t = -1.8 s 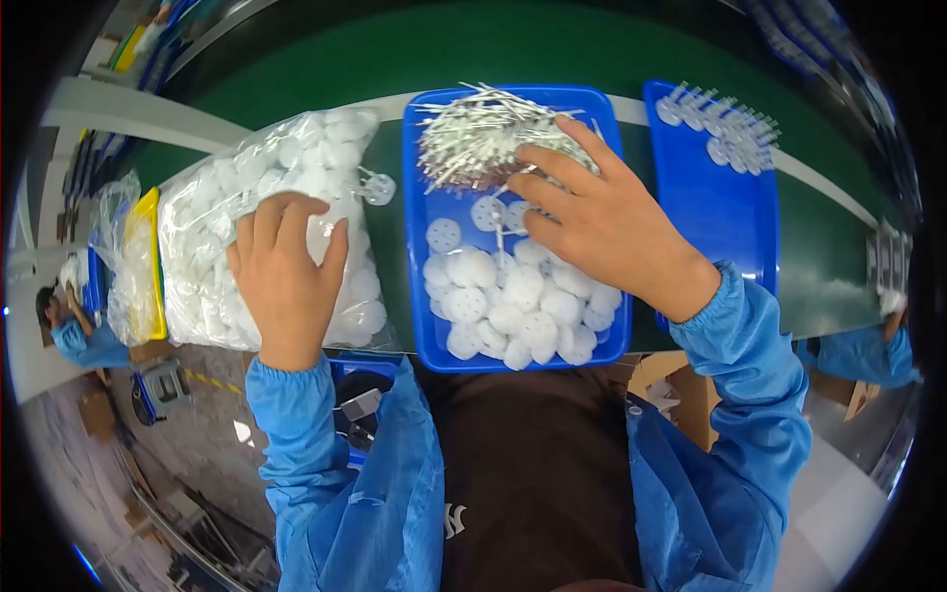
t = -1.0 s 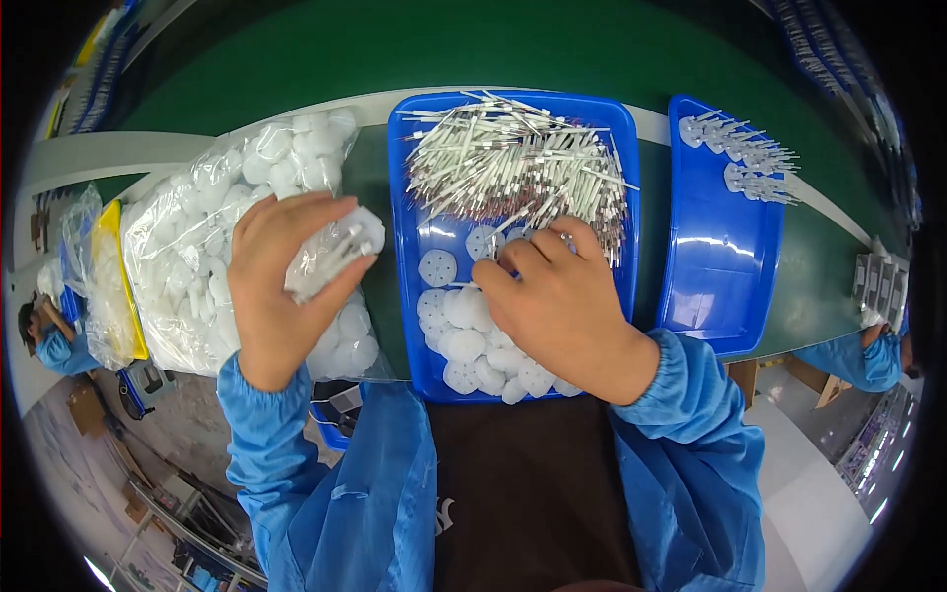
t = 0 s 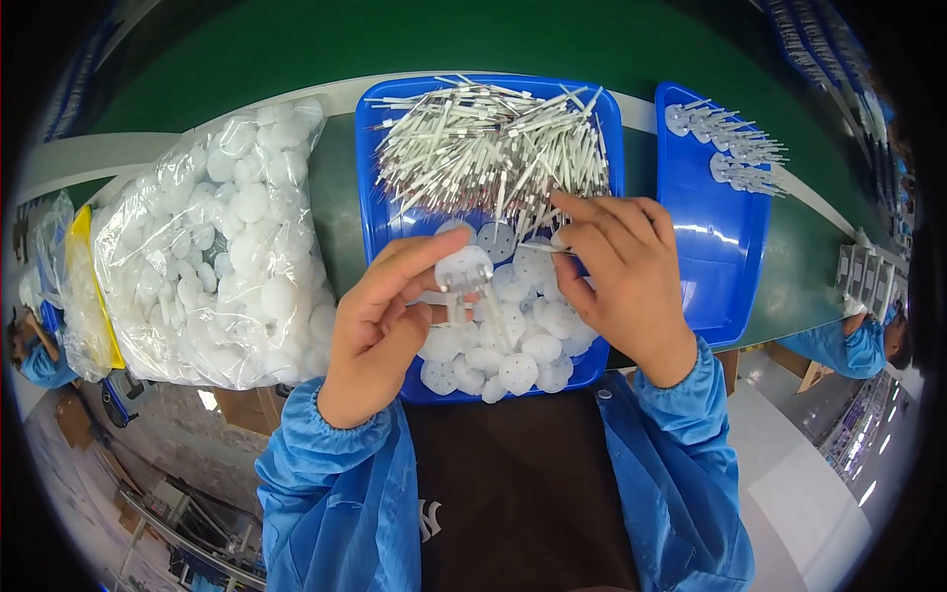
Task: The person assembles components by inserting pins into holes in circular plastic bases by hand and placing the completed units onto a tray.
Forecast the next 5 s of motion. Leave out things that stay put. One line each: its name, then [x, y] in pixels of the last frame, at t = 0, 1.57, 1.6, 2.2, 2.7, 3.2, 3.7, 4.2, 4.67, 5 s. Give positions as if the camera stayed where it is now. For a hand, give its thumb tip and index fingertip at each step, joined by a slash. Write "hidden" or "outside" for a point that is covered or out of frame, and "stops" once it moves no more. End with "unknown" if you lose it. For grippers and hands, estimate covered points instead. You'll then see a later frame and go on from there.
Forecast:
white round plastic base with pins: [463, 271] [496, 274] [497, 274] [503, 296] [535, 317] [552, 322] [581, 331] [670, 246] [675, 234] [705, 161]
thin white metal-tipped pin: [545, 247] [525, 276] [525, 276] hidden hidden hidden hidden hidden hidden hidden
left hand: [427, 319]/[460, 239] [475, 301]/[492, 255] [475, 301]/[491, 254] [501, 330]/[496, 269] [516, 335]/[546, 285] [524, 334]/[556, 294] [541, 338]/[591, 300] [553, 337]/[589, 290] [562, 318]/[596, 278] [503, 307]/[532, 272]
right hand: [568, 258]/[572, 245] [538, 292]/[551, 279] [539, 293]/[549, 278] [547, 305]/[555, 263] [552, 319]/[557, 272] [563, 340]/[566, 278] [589, 317]/[587, 290] [681, 279]/[683, 266] [668, 248]/[693, 227] [681, 229]/[699, 219]

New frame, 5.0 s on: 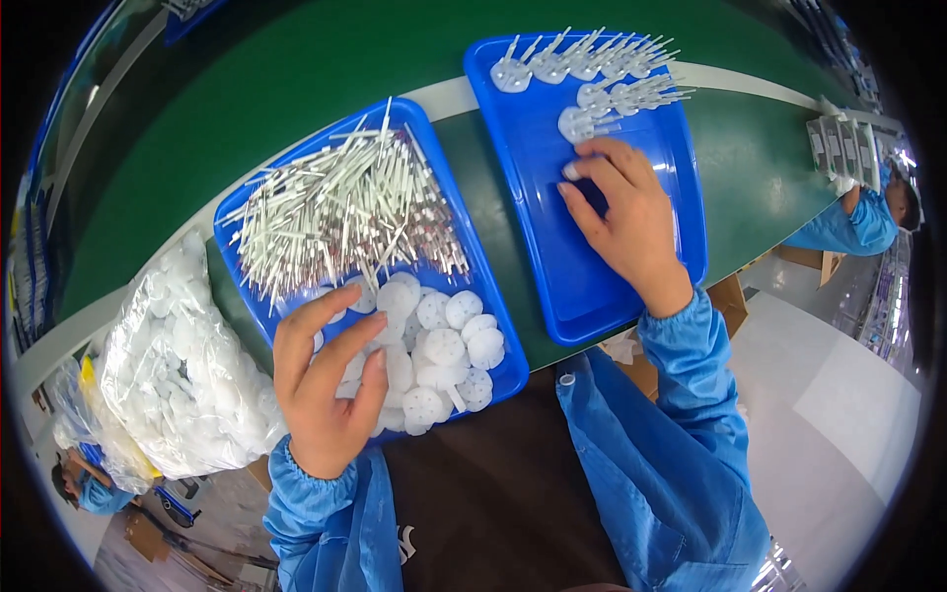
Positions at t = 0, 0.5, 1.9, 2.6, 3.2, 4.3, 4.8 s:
white round plastic base: hidden [341, 315] [336, 340] [345, 334] [357, 348] [391, 375] [331, 357]
thin white metal-tipped pin: hidden hidden [383, 351] [370, 323] hidden hidden [362, 376]
left hand: [371, 358]/[374, 322] [374, 374]/[367, 336] [348, 356]/[322, 312] [350, 353]/[331, 314] [377, 363]/[339, 323] [398, 397]/[389, 362] [346, 367]/[334, 319]
right hand: [568, 190]/[585, 170] [447, 193]/[446, 178] [403, 355]/[381, 341] [387, 330]/[373, 314] [393, 363]/[365, 309] [407, 354]/[405, 336] [437, 150]/[418, 147]

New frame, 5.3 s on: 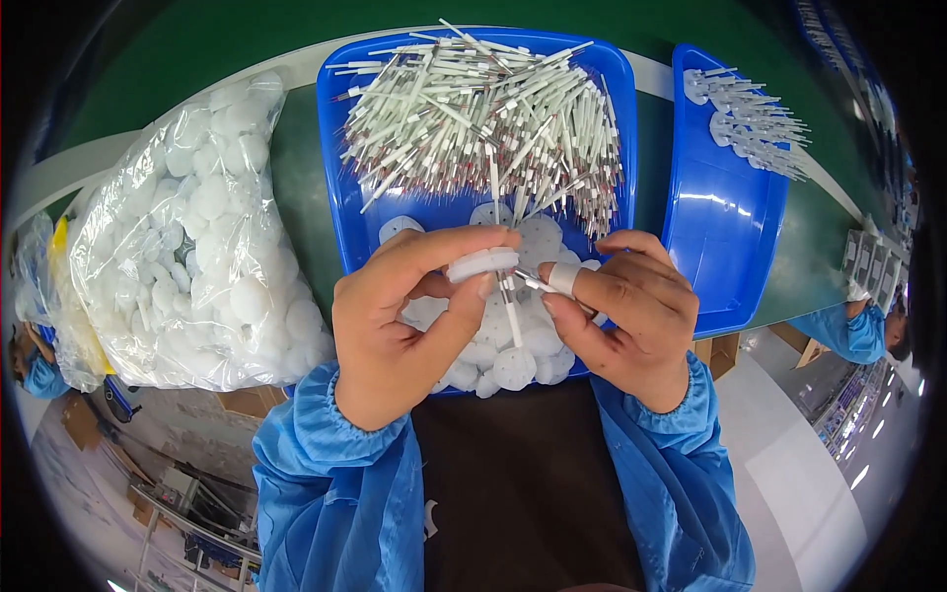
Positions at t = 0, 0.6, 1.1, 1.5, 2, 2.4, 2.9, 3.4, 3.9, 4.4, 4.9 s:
white round plastic base: [482, 265] [484, 271] [477, 267] [505, 305] [514, 316] [461, 304] [473, 260] [483, 258] [478, 261] [477, 269] [507, 295]
thin white metal-tipped pin: [545, 287] [514, 269] [515, 263] hidden hidden hidden hidden hidden hidden hidden hidden
thin white metal-tipped pin: hidden hidden hidden hidden hidden hidden [613, 199] [561, 280] [515, 266] hidden hidden
left hand: [478, 290]/[492, 236] [459, 281]/[484, 238] [478, 300]/[477, 234] [499, 324]/[514, 266] [505, 336]/[529, 279] [476, 329]/[490, 277] [472, 277]/[490, 225] [476, 280]/[492, 222] [462, 273]/[490, 223] [459, 297]/[472, 239] [505, 314]/[522, 255]
right hand: [542, 300]/[550, 274] [514, 288]/[531, 270] [511, 284]/[530, 269] [521, 317]/[531, 258] [529, 323]/[543, 279] [569, 157]/[547, 131] [607, 227]/[624, 205] [544, 285]/[556, 259] [503, 288]/[534, 269] [499, 275]/[511, 261] [519, 306]/[529, 248]

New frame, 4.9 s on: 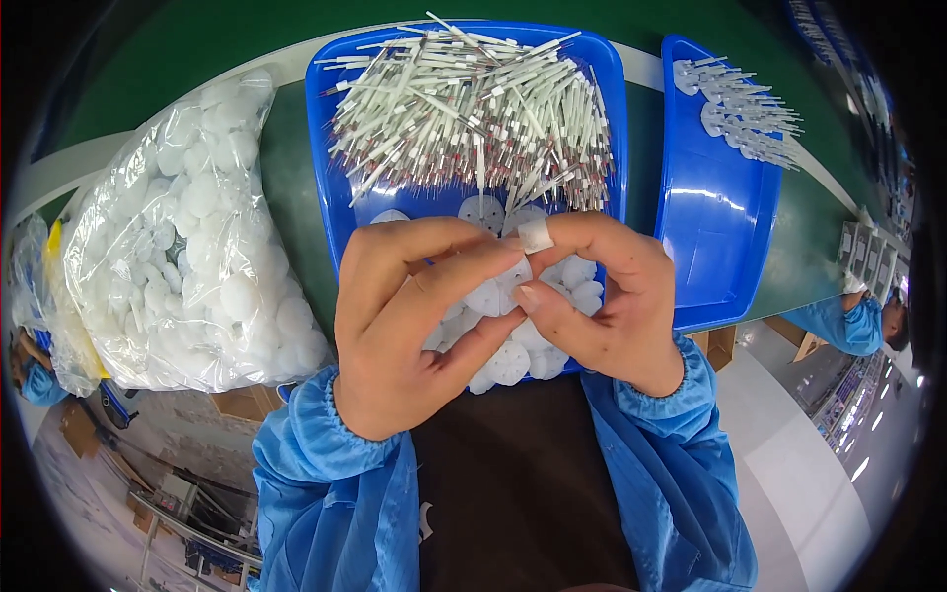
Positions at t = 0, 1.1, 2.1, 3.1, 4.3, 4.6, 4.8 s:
white round plastic base: [500, 286] [461, 317] [483, 253] [491, 304] [514, 314] [507, 330] [461, 301]
thin white metal-tipped pin: hidden [519, 61] [530, 272] hidden hidden hidden hidden
left hand: [498, 306]/[515, 243] [473, 334]/[493, 285] [464, 284]/[488, 228] [495, 325]/[497, 262] [513, 349]/[524, 300] [517, 397]/[522, 333] [457, 316]/[483, 280]
right hand: [513, 297]/[522, 237] [551, 59]/[540, 50] [531, 294]/[541, 266] [521, 314]/[523, 254] [525, 341]/[541, 283] [589, 243]/[589, 227] [582, 221]/[564, 199]

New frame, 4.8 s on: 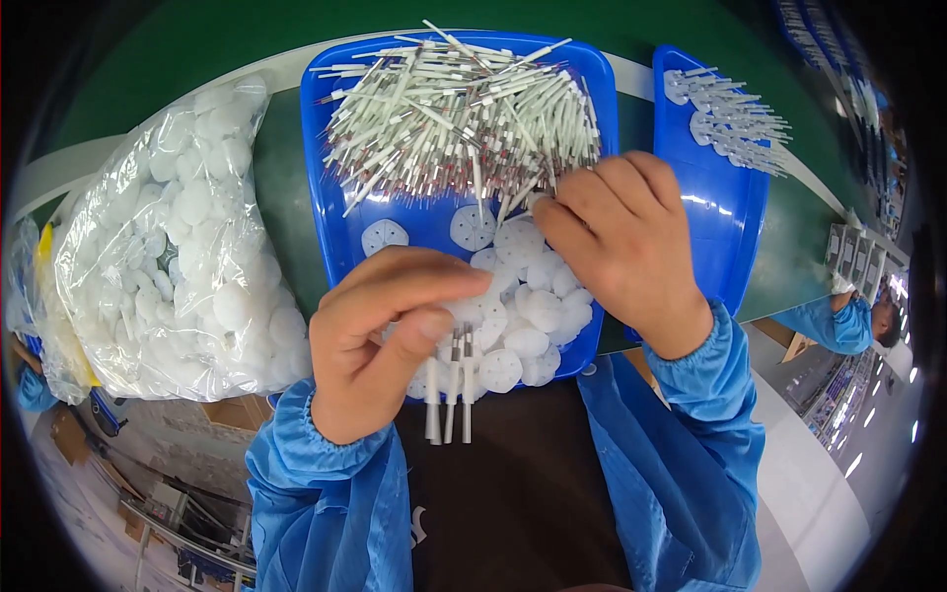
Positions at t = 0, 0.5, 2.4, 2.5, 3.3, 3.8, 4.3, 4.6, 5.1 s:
white round plastic base: [456, 309] [485, 281] [497, 299] [510, 305] [546, 325] [679, 223] [673, 216] [677, 214] [682, 120]
thin white metal-tipped pin: [525, 210] [539, 299] hidden hidden hidden hidden hidden hidden hidden
left hand: [453, 324]/[477, 288] [460, 313]/[495, 249] [486, 329]/[483, 257] [491, 329]/[506, 272] [494, 335]/[547, 288] [510, 356]/[545, 309] [503, 357]/[539, 317] [489, 352]/[527, 311] [435, 332]/[462, 292]
right hand: [573, 229]/[555, 208] [534, 306]/[543, 283] [544, 310]/[550, 258] [524, 316]/[526, 255] [554, 329]/[556, 273] [683, 260]/[687, 246] [662, 235]/[684, 203] [649, 247]/[657, 236] [668, 190]/[676, 173]

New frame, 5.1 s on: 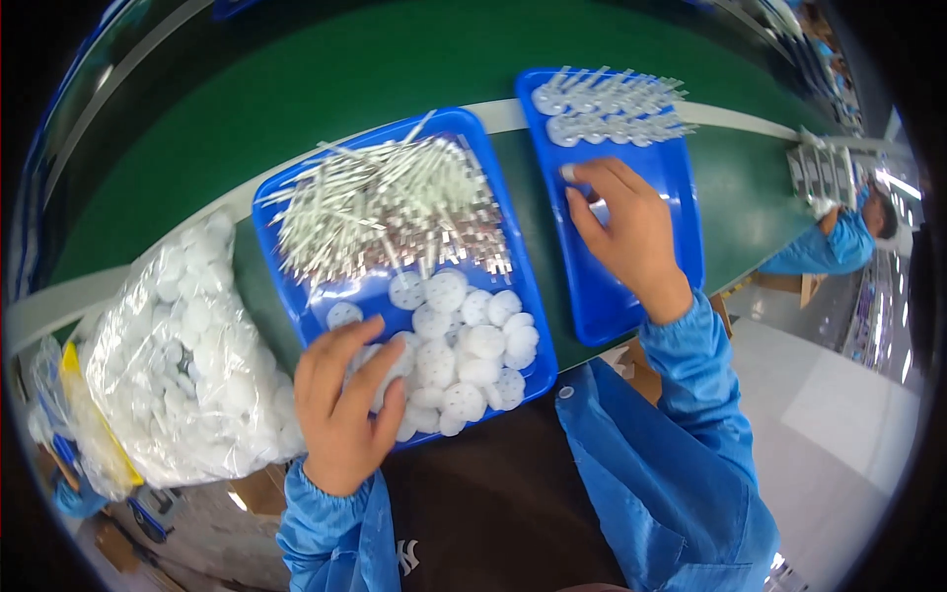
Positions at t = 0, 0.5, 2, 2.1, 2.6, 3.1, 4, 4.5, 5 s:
white round plastic base: [343, 318] [348, 319] [395, 320] [390, 318] [372, 310] [369, 312] [392, 331] [417, 344] [418, 346]
thin white metal-tipped pin: hidden hidden [420, 316] [443, 311] [441, 330] [426, 309] [425, 326] hidden hidden
left hand: [399, 385]/[404, 346] [347, 342]/[340, 307] [388, 339]/[389, 288] [386, 337]/[383, 287] [378, 328]/[367, 277] [372, 329]/[366, 284] [408, 357]/[372, 300] [429, 368]/[403, 320] [424, 361]/[405, 323]
right hand: [573, 198]/[574, 180] [441, 141]/[428, 135] [431, 330]/[428, 310] [436, 329]/[432, 304] [429, 339]/[422, 310] [422, 330]/[429, 306] [423, 334]/[423, 309] [445, 354]/[432, 304] [447, 362]/[431, 309]

